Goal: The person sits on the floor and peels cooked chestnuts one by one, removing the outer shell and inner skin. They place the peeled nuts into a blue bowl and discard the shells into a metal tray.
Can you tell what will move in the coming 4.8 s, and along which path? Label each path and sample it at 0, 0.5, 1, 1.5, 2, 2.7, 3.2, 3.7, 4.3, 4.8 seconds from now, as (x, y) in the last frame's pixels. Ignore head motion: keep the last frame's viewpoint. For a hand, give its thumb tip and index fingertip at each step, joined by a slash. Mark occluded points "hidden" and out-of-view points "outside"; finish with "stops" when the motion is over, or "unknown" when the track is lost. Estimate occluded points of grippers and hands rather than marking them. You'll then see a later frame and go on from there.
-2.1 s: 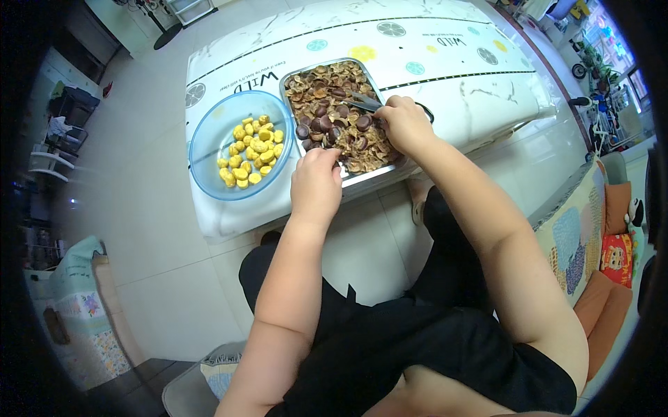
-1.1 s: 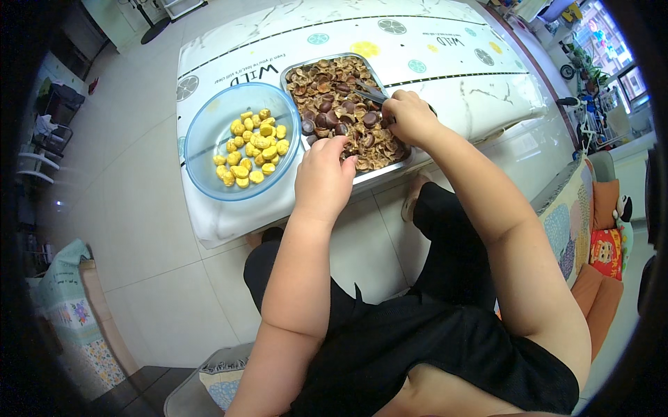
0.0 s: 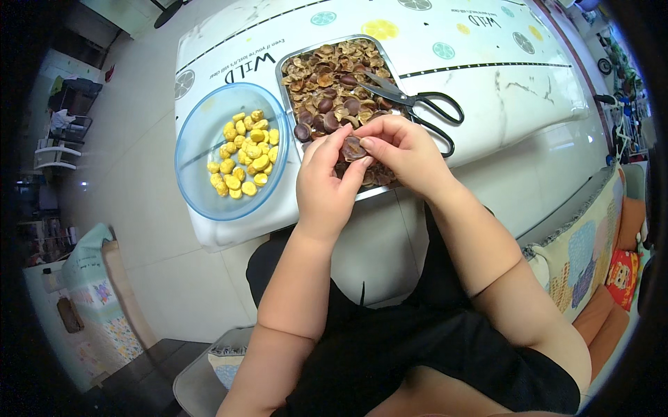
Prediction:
brown chestnut: (354, 148) (352, 153) (356, 155) (358, 159) (354, 160) (349, 163) (350, 162) (348, 156) (341, 158) (350, 156)
left hand: (363, 160)/(349, 130) (364, 163)/(350, 138) (364, 165)/(355, 135) (368, 171)/(357, 139) (359, 167)/(352, 146) (355, 171)/(347, 155) (362, 172)/(346, 151) (361, 166)/(345, 141) (356, 162)/(347, 129) (347, 155)/(350, 138)
right hand: (362, 140)/(357, 137) (364, 149)/(356, 144) (365, 146)/(363, 141) (365, 146)/(363, 145) (368, 160)/(369, 150) (363, 163)/(368, 158) (381, 138)/(383, 133) (373, 144)/(370, 134) (367, 148)/(365, 146) (365, 146)/(363, 147)

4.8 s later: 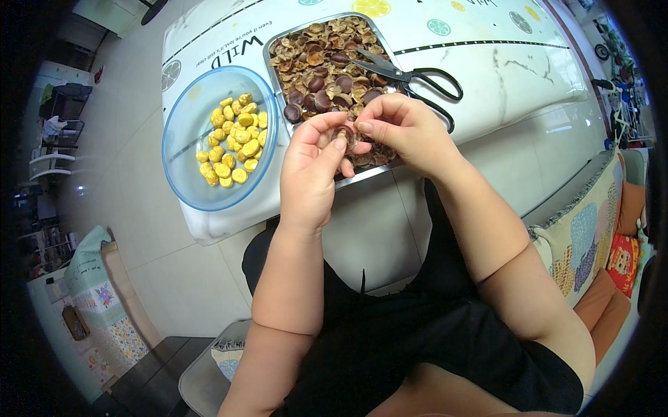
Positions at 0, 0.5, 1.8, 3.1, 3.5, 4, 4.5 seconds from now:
left hand: (341, 135)/(344, 116) (344, 136)/(337, 116) (355, 140)/(350, 115) stops

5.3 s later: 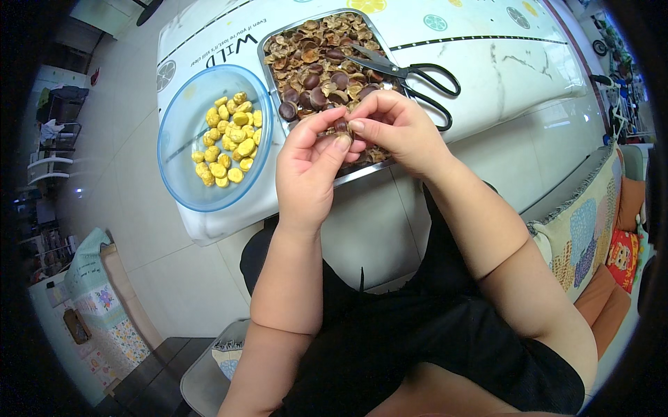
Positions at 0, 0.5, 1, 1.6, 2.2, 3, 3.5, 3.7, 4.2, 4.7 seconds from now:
left hand: (344, 138)/(340, 110) (341, 136)/(339, 109) (339, 132)/(335, 106) (348, 138)/(341, 115) (328, 128)/(332, 110) (340, 131)/(338, 110) (326, 128)/(326, 110) (323, 126)/(325, 109) (333, 125)/(332, 114) (338, 126)/(338, 117)
right hand: (353, 123)/(353, 123) (354, 125)/(349, 119) (356, 121)/(349, 114) (356, 131)/(360, 125) (373, 104)/(373, 103) (358, 137)/(367, 127) (350, 142)/(356, 135) (351, 139)/(354, 126) (355, 131)/(343, 119) (353, 131)/(348, 117)

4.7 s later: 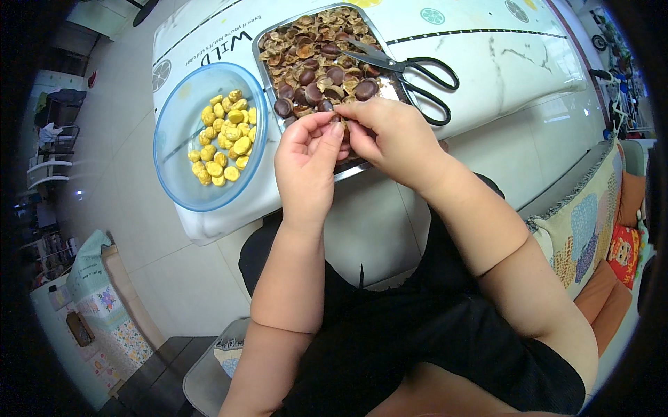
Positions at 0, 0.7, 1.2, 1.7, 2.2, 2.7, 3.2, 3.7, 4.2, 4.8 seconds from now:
left hand: (333, 123)/(333, 113) (326, 122)/(323, 115) (339, 127)/(333, 118) (336, 127)/(330, 117) (325, 123)/(319, 116) (336, 127)/(327, 120) (335, 127)/(326, 118) (336, 128)/(328, 117) (330, 130)/(325, 115) (345, 138)/(335, 127)
right hand: (349, 127)/(344, 113) (353, 121)/(348, 113) (349, 129)/(348, 122) (349, 127)/(349, 122) (348, 131)/(347, 123) (349, 131)/(353, 128) (349, 125)/(350, 120) (348, 123)/(347, 119) (342, 135)/(342, 124) (350, 126)/(342, 115)

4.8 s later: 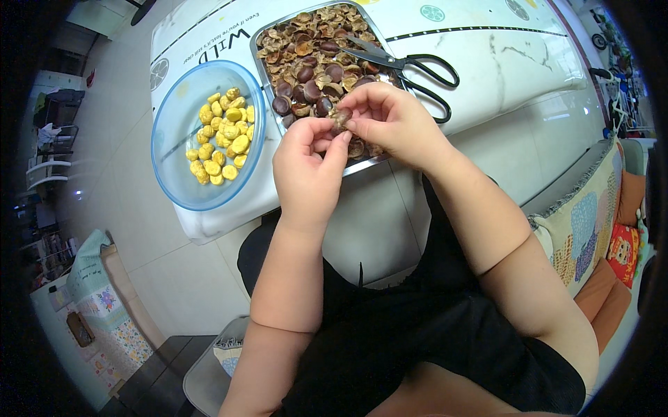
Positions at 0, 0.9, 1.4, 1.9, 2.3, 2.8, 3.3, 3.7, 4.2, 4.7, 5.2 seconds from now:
left hand: (345, 136)/(334, 125) (346, 143)/(339, 126) (340, 127)/(327, 110) (349, 140)/(340, 107) (351, 141)/(343, 111) (351, 143)/(341, 115) (350, 144)/(340, 117) (341, 135)/(331, 107) (346, 138)/(337, 112) (353, 142)/(349, 115) (350, 142)/(346, 116)
right hand: (349, 123)/(341, 112) (354, 125)/(344, 116) (344, 117)/(337, 110) (351, 124)/(345, 113) (356, 122)/(344, 115) (354, 124)/(349, 116) (351, 126)/(346, 118) (345, 129)/(343, 117) (353, 128)/(354, 122) (359, 133)/(358, 128) (361, 131)/(351, 127)

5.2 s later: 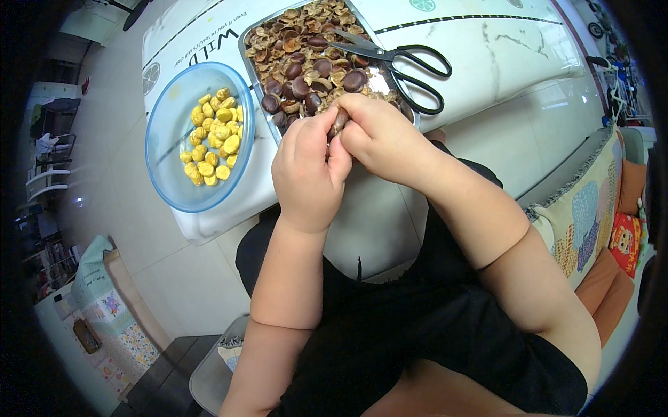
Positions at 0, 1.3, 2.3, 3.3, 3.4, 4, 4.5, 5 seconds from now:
black-handled scissors: (387, 55) (387, 55) (387, 55) (393, 56) (402, 44) (349, 113) (349, 118) (347, 123)
brown chestnut: (338, 121) (319, 119) (323, 122) (307, 114) (302, 113) (272, 109) (260, 111) (259, 114)
left hand: (340, 136)/(334, 110) (314, 119)/(321, 128) (315, 118)/(332, 118) (304, 120)/(304, 98) (298, 119)/(297, 95) (276, 117)/(264, 94) (270, 113)/(252, 96) (271, 119)/(247, 100)
right hand: (351, 125)/(342, 122) (327, 130)/(339, 129) (328, 122)/(341, 123) (416, 83)/(406, 45) (405, 82)/(407, 37) (360, 155)/(367, 96) (365, 158)/(366, 106) (362, 155)/(361, 111)

